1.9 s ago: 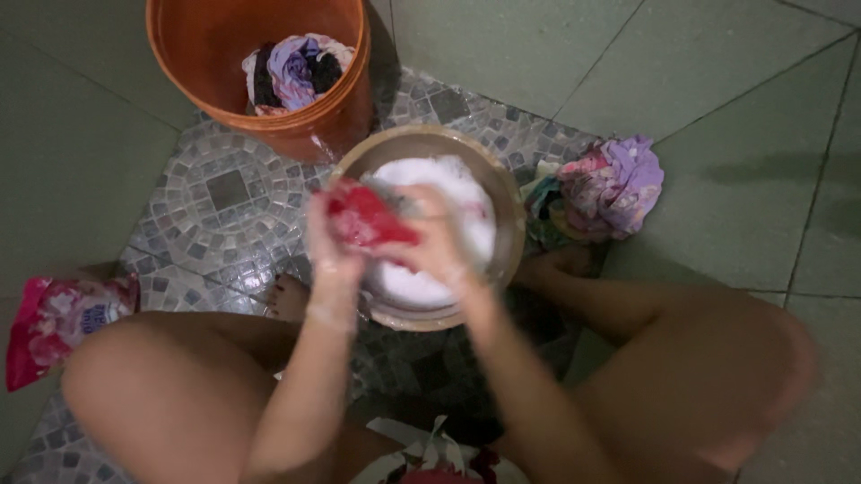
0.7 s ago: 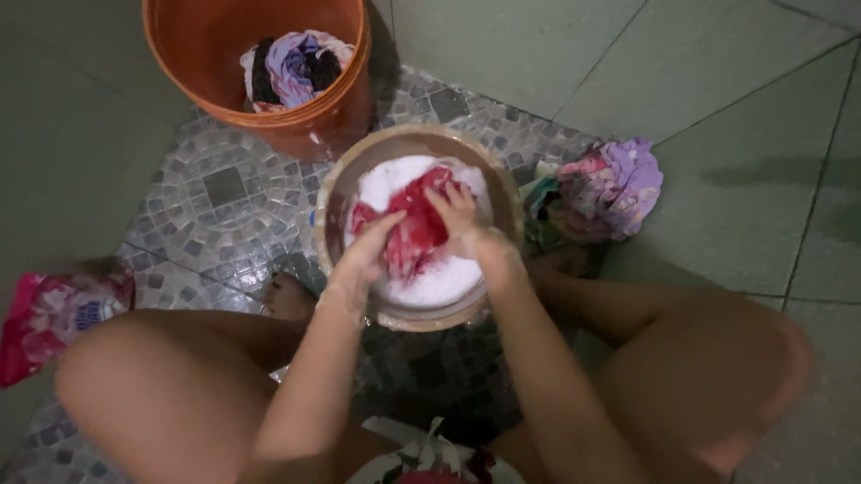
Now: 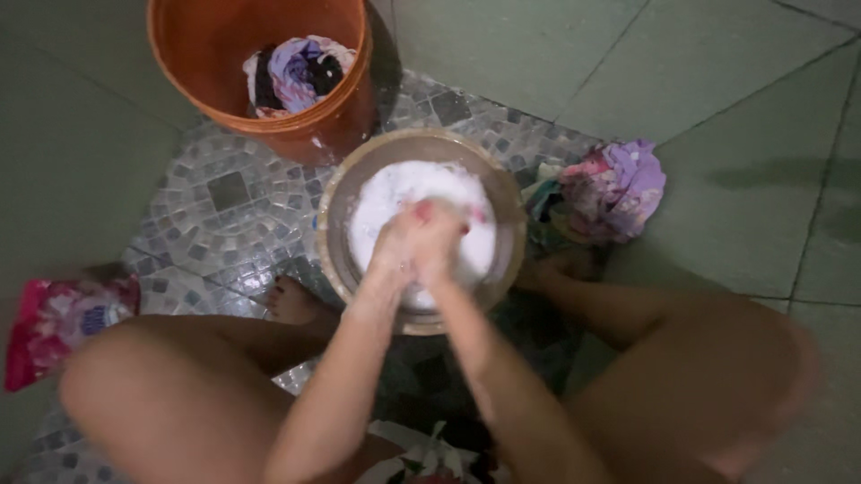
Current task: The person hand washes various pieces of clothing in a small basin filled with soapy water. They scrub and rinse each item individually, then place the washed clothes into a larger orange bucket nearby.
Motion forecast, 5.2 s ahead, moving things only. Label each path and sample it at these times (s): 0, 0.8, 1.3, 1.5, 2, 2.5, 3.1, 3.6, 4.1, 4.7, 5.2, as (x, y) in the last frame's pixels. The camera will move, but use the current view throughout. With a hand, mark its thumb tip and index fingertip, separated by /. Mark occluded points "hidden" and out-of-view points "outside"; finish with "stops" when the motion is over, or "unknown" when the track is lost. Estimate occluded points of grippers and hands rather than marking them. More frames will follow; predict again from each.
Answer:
red garment: (425, 214) (424, 235) (441, 229) (403, 210) (424, 238) (426, 232) (420, 243) (437, 243) (396, 213) (418, 228) (405, 235)
left hand: (433, 227)/(433, 224) (391, 213)/(401, 207) (389, 214)/(416, 203) (400, 203)/(424, 204) (342, 224)/(371, 231) (402, 214)/(407, 206) (411, 215)/(424, 216) (380, 223)/(404, 218) (323, 202)/(361, 180) (393, 217)/(412, 216) (344, 213)/(358, 227)
right hand: (399, 205)/(407, 221) (439, 258)/(437, 208) (375, 215)/(385, 222) (396, 186)/(406, 200) (495, 187)/(489, 196) (441, 262)/(436, 212) (395, 200)/(410, 212) (477, 179)/(486, 177) (428, 244)/(443, 196) (389, 217)/(392, 226) (490, 193)/(489, 200)

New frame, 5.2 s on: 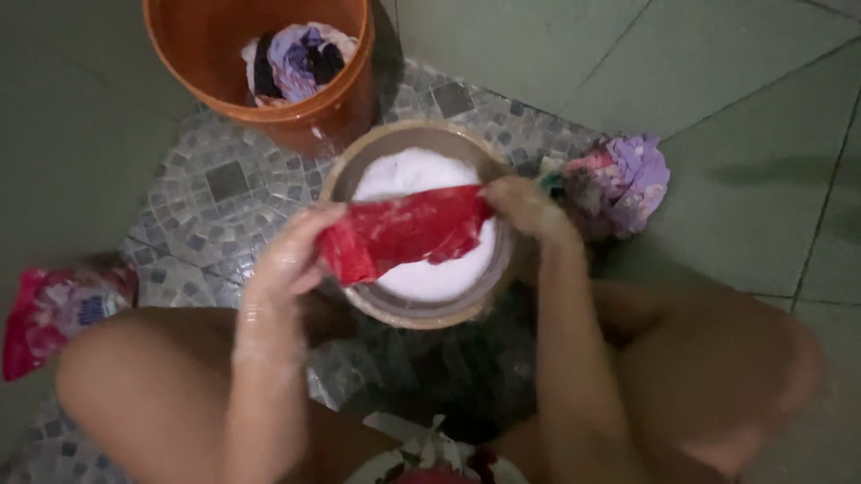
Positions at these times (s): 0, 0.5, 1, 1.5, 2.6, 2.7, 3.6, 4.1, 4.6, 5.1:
red garment: (404, 231) (429, 225) (392, 221) (422, 251) (407, 211) (390, 226) (427, 233) (430, 232) (414, 255) (418, 243)
left hand: (341, 209)/(355, 223) (394, 212)/(411, 209) (387, 196)/(406, 193) (412, 217)/(428, 216) (388, 208)/(415, 206) (384, 208)/(412, 207) (410, 224)/(416, 219) (403, 217)/(418, 212) (406, 219)/(418, 224) (408, 257)/(398, 247)
right hand: (490, 191)/(489, 197) (426, 262)/(433, 214) (366, 217)/(379, 204) (435, 190)/(438, 200) (393, 212)/(397, 217) (384, 233)/(387, 232) (441, 261)/(438, 202) (376, 204)/(386, 211) (424, 190)/(435, 207) (425, 230)/(445, 226)

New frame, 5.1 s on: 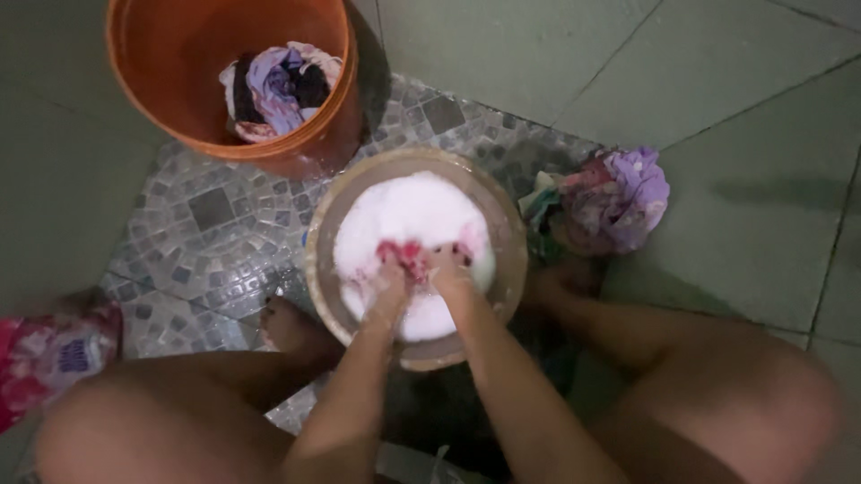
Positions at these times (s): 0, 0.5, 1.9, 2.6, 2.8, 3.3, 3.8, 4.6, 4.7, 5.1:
red garment: (413, 259) hidden (422, 158) (408, 174) (411, 214) (291, 59) (234, 112) stops
pink garment with white dots: hidden hidden hidden hidden hidden hidden hidden (431, 278) (428, 280) (427, 251)
left hand: (404, 277)/(393, 267) (426, 282)/(423, 284) (452, 250)/(451, 234) (448, 220)/(436, 218) (444, 248)/(428, 247) (424, 281)/(399, 249) (409, 285)/(409, 276) (438, 298)/(427, 254) (448, 291)/(426, 248) (413, 246)/(419, 229)
right hand: (421, 250)/(441, 244) (427, 288)/(435, 264) (386, 195)/(402, 177) (366, 144)/(380, 167) (370, 174)/(376, 182) outside (403, 272)/(408, 273) (423, 258)/(413, 248) (420, 260)/(411, 248) (462, 212)/(460, 193)

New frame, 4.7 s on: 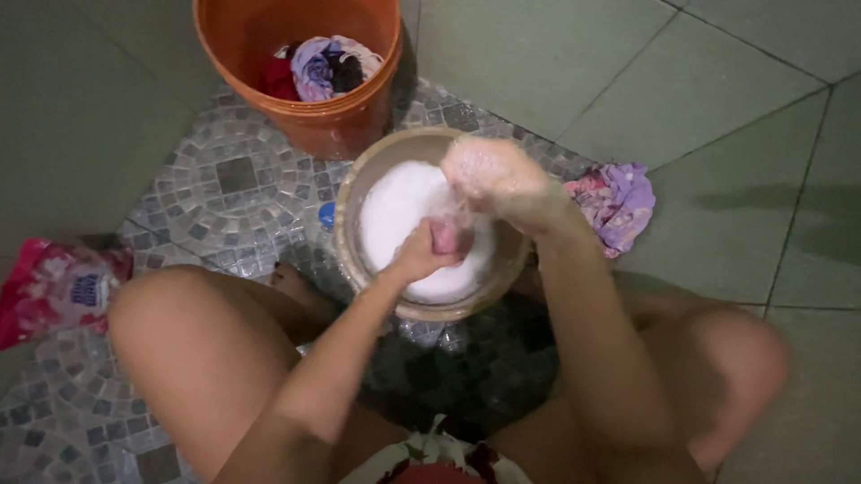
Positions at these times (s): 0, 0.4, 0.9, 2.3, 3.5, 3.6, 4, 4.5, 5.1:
pink garment with white dots: (449, 231) (445, 213) (422, 220) (424, 207) (415, 229) (409, 224) (441, 234) (427, 232) (414, 247)
left hand: (458, 257)/(440, 218) (434, 207)/(438, 196) (395, 192)/(398, 193) (388, 185)/(403, 186) (409, 206)/(416, 198) (387, 199)/(401, 193) (387, 210)/(411, 212) (396, 196)/(411, 197) (406, 240)/(403, 248)
right hand: (458, 190)/(450, 180) (487, 170)/(484, 158) (431, 204)/(431, 187) (465, 168)/(446, 167) (434, 238)/(439, 204) (424, 244)/(432, 215) (377, 215)/(391, 220) (448, 176)/(438, 185) (429, 263)/(419, 246)

